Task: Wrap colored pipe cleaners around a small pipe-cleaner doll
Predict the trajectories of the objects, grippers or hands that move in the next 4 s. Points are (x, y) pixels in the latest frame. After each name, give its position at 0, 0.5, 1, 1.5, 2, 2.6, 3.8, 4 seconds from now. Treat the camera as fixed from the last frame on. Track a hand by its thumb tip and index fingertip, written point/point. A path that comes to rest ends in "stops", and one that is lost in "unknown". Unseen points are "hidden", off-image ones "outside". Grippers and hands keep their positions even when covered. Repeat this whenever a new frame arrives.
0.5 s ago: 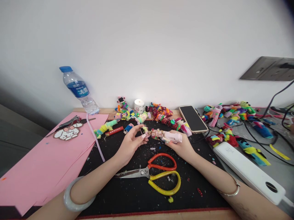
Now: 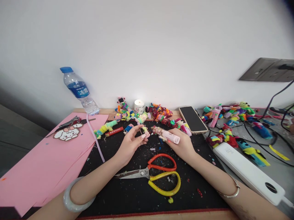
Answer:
small pink and yellow pipe-cleaner doll: (145, 132) (145, 132) (153, 141) (155, 144) stops
left hand: (146, 135)/(144, 126) (145, 135)/(144, 126) (154, 146)/(154, 136) (156, 150)/(157, 140) (155, 147)/(156, 140) stops
right hand: (167, 138)/(166, 136) (171, 139)/(168, 130) (164, 148)/(163, 147) (163, 149)/(163, 151) (164, 148)/(163, 150) (163, 148)/(161, 151) stops

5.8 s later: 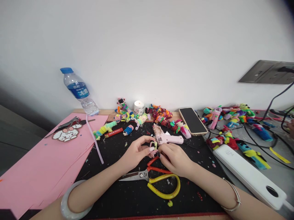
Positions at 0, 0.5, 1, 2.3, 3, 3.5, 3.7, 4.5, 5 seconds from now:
small pink and yellow pipe-cleaner doll: (153, 147) (153, 147) (154, 148) (154, 148) (154, 148) (153, 145) (153, 143) (151, 142) (151, 142)
left hand: (155, 148)/(155, 141) (154, 148)/(155, 141) (155, 150)/(156, 142) (156, 150)/(156, 143) (156, 151)/(154, 143) (154, 146)/(152, 140) (153, 146)/(151, 139) (151, 143)/(149, 138) (151, 144)/(149, 138)
right hand: (161, 154)/(160, 157) (159, 156)/(159, 156) (159, 156)/(160, 157) (161, 158)/(158, 156) (159, 157)/(157, 152) (161, 152)/(158, 144) (162, 151)/(159, 141) (161, 153)/(155, 139) (160, 154)/(154, 140)

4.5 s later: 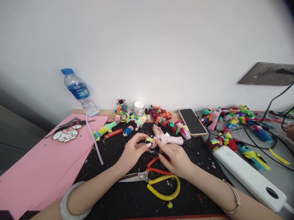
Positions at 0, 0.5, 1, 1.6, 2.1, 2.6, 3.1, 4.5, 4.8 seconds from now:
small pink and yellow pipe-cleaner doll: (151, 142) (151, 143) (151, 143) (151, 142) (151, 142) (149, 139) (148, 139) (145, 139) (143, 138)
left hand: (151, 144)/(148, 139) (151, 145)/(149, 139) (151, 146)/(149, 141) (151, 145)/(149, 140) (150, 144)/(148, 139) (147, 139)/(145, 134) (145, 137)/(147, 131) (144, 139)/(147, 133) (142, 138)/(145, 132)
right hand: (161, 154)/(155, 140) (160, 155)/(153, 140) (160, 154)/(154, 141) (163, 153)/(156, 138) (166, 149)/(168, 156) (165, 151)/(168, 160) (167, 146)/(165, 151) (168, 142)/(165, 133) (166, 141)/(166, 139)

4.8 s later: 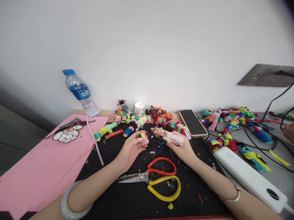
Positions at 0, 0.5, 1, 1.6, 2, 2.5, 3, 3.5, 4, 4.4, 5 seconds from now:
pale pink hot glue gun: (169, 137) (168, 142) (168, 142) (167, 143) (167, 140) (162, 139) (159, 136) stops
small pink and yellow pipe-cleaner doll: (144, 139) (145, 139) (145, 138) (144, 138) (144, 138) (143, 138) (151, 146) (153, 150) (154, 151) (156, 152) (156, 149)
left hand: (143, 138)/(145, 132) (144, 139)/(146, 132) (145, 139)/(146, 132) (145, 139)/(146, 132) (144, 138)/(145, 132) (145, 138)/(145, 132) (152, 146)/(154, 139) (155, 152)/(154, 146) (156, 152)/(156, 146) (157, 154)/(158, 147) (158, 153)/(158, 146)
right hand: (166, 142)/(167, 140) (165, 148)/(171, 147) (165, 148)/(171, 147) (163, 147)/(168, 148) (166, 142)/(167, 143) (170, 144)/(165, 132) (158, 156)/(156, 139) (153, 158)/(153, 143) (154, 158)/(154, 144) (155, 162)/(155, 145) (155, 158)/(156, 144)

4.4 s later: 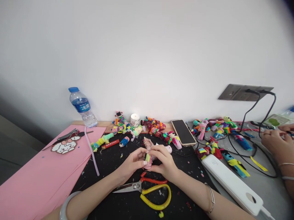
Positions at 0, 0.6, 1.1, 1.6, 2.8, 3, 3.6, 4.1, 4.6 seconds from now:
right hand: (147, 170)/(147, 155) (147, 167)/(148, 153) (151, 163)/(151, 160) (152, 162)/(151, 161) (150, 164)/(149, 155) stops

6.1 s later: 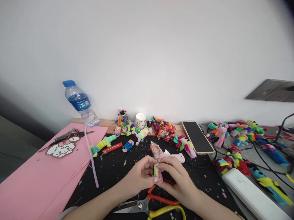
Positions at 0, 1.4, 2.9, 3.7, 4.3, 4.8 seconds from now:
pale pink hot glue gun: (161, 155) (161, 159) (163, 157) (175, 144) (172, 146) (171, 145)
small pink and yellow pipe-cleaner doll: (157, 174) (150, 164) (142, 136) (147, 140) stops
left hand: (161, 181)/(157, 168) (154, 171)/(152, 160) (142, 137)/(143, 132) (148, 141)/(148, 133) stops
right hand: (159, 180)/(157, 168) (173, 166)/(171, 165) (171, 147)/(169, 149) (168, 149)/(167, 143) (165, 150)/(167, 152) (165, 150)/(168, 153)

